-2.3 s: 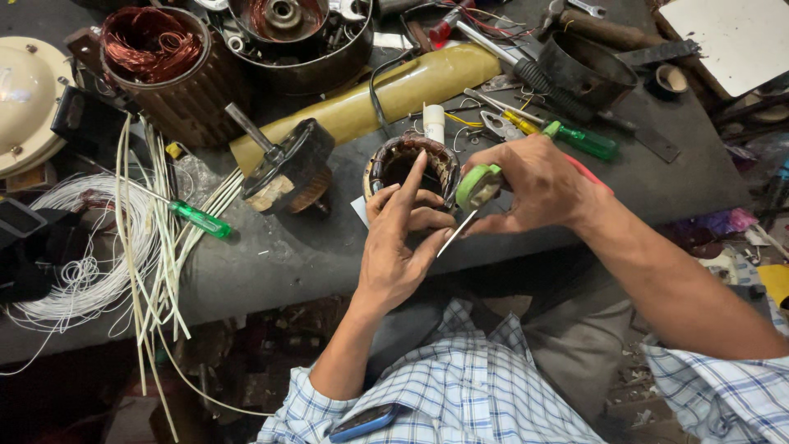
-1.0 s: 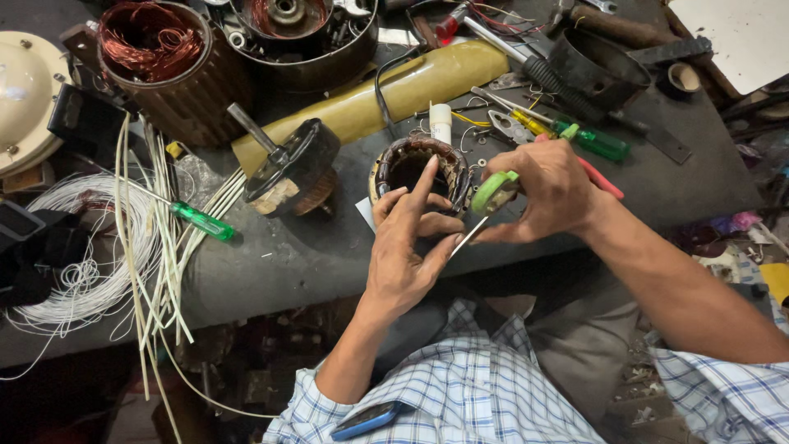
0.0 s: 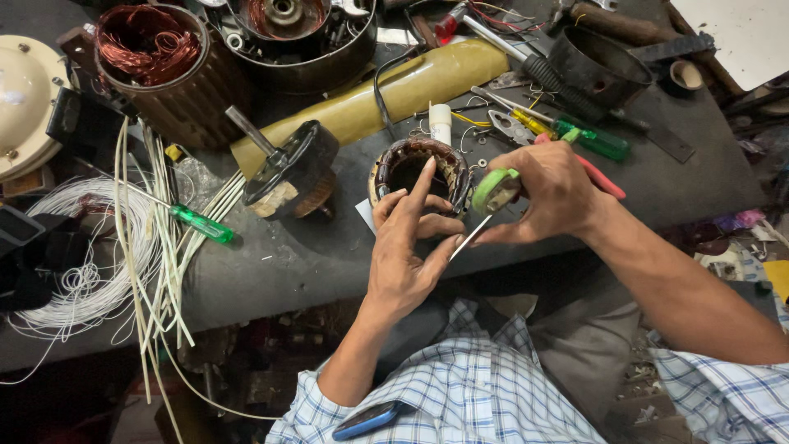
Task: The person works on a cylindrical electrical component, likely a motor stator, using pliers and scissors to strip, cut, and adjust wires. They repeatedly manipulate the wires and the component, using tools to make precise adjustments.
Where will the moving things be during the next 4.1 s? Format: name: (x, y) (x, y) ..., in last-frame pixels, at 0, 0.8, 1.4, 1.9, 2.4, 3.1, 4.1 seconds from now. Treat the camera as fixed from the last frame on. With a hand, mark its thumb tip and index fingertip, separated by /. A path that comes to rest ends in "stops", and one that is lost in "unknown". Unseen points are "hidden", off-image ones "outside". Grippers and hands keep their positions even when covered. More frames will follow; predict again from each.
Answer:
green-handled scissors: (489, 206) (650, 219) (536, 251) (530, 246) (513, 269) (513, 285) (522, 286)
left hand: (461, 239)/(427, 162) (451, 243)/(425, 165) (447, 242)/(411, 165) (445, 241)/(414, 166) (448, 239)/(402, 160) (444, 241)/(403, 164) (451, 243)/(404, 166)
right hand: (476, 238)/(496, 171) (708, 210)/(639, 186) (489, 257)/(463, 236) (482, 249)/(459, 232) (486, 242)/(470, 218) (472, 255)/(460, 222) (484, 248)/(466, 221)

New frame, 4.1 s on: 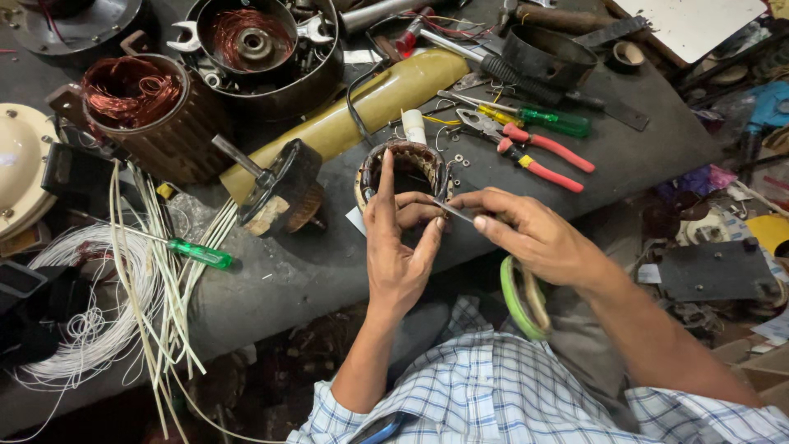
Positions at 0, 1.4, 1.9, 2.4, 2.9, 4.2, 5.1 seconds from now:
green-handled scissors: (515, 253) (518, 248) (527, 251) (523, 251) (524, 251) (539, 151) (534, 151)
right hand: (474, 223)/(453, 202) (479, 222)/(453, 206) (485, 236)/(460, 204) (482, 224)/(456, 207) (482, 224)/(458, 208) (490, 123)/(487, 101) (462, 219)/(467, 205)

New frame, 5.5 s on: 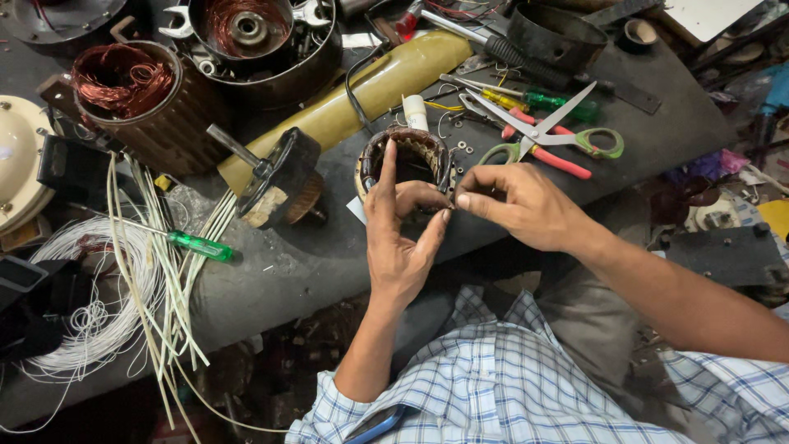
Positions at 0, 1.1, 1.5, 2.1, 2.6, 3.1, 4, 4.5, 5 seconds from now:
right hand: (463, 204)/(462, 206) (458, 216)/(472, 205) (464, 204)/(462, 217) (460, 216)/(472, 205) (469, 205)/(462, 222) (465, 217)/(474, 207) (468, 215)/(476, 205) (471, 212)/(466, 220) (465, 214)/(472, 206)

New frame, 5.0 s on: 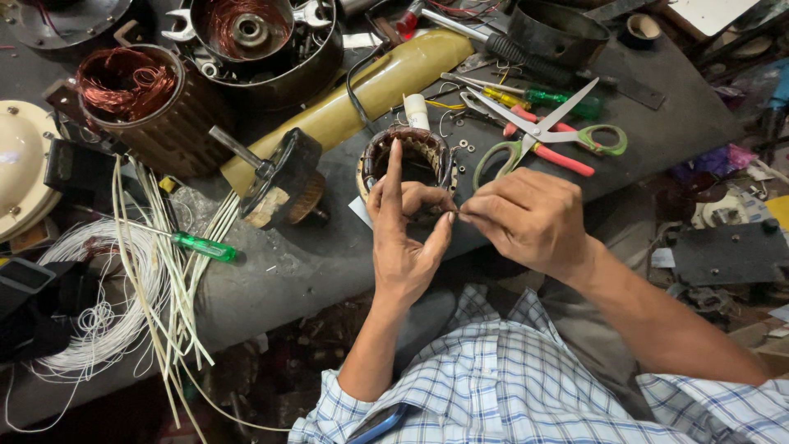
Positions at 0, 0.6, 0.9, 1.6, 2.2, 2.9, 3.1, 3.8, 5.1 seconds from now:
ring-shaped motor stator with wire leads: (407, 169) (408, 168) (408, 167) (406, 170) (423, 181) (446, 178) (456, 177) (444, 189) (419, 182)
left hand: (451, 219)/(395, 144) (453, 220)/(398, 145) (452, 219)/(396, 143) (449, 221)/(397, 146) (426, 207)/(389, 152) (460, 219)/(416, 149) (469, 204)/(432, 144) (438, 203)/(373, 172) (443, 237)/(373, 222)
right hand: (463, 213)/(470, 205) (475, 203)/(471, 205) (469, 215)/(477, 202) (522, 219)/(524, 215) (570, 208)/(570, 199) (571, 164)/(567, 156) (576, 164)/(570, 157) (578, 167)/(573, 159) (526, 171)/(515, 138)

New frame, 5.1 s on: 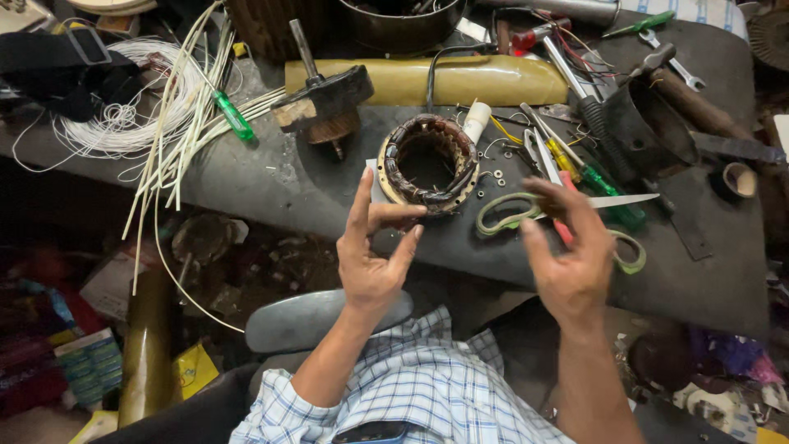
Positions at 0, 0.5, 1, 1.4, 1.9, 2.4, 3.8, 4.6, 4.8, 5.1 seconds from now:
green-handled scissors: (557, 205) (557, 205) (557, 205) (557, 205) (557, 205) (557, 205) (557, 205) (592, 222) (662, 147) (629, 72)
left hand: (417, 228)/(364, 167) (410, 218)/(353, 163) (404, 210)/(345, 152) (399, 208)/(346, 150) (398, 209)/(358, 153) (397, 210)/(366, 158) (410, 200)/(387, 141) (420, 210)/(417, 163) (422, 214)/(417, 159) (424, 210)/(414, 150)
right hand: (529, 225)/(538, 187) (468, 192)/(481, 170) (470, 191)/(487, 170) (461, 192)/(496, 138) (457, 196)/(495, 143) (456, 196)/(494, 146) (593, 275)/(612, 250) (631, 269)/(646, 235) (704, 211)/(721, 181) (667, 98)/(677, 74)

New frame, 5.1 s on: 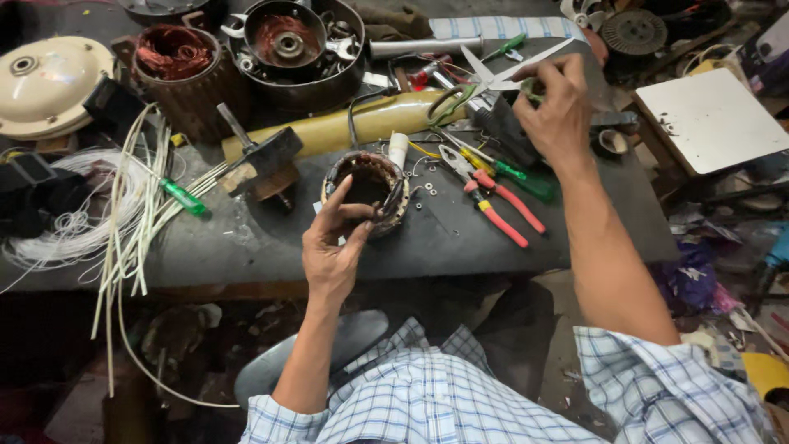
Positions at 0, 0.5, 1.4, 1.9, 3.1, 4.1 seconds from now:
green-handled scissors: (493, 84) (473, 88) stops
red-handled pliers: (478, 185) (478, 185) (502, 191) (487, 229) (453, 213) (453, 212)
left hand: (372, 225)/(349, 178) (378, 223)/(347, 174) (382, 222)/(351, 176) (385, 219)/(355, 174) (382, 214)/(317, 165) (383, 216)/(330, 163)
right hand: (525, 95)/(524, 77) (486, 207)/(488, 176) (528, 221)/(537, 215) (519, 264)/(500, 240) (494, 241)/(469, 218) (492, 239)/(467, 216)

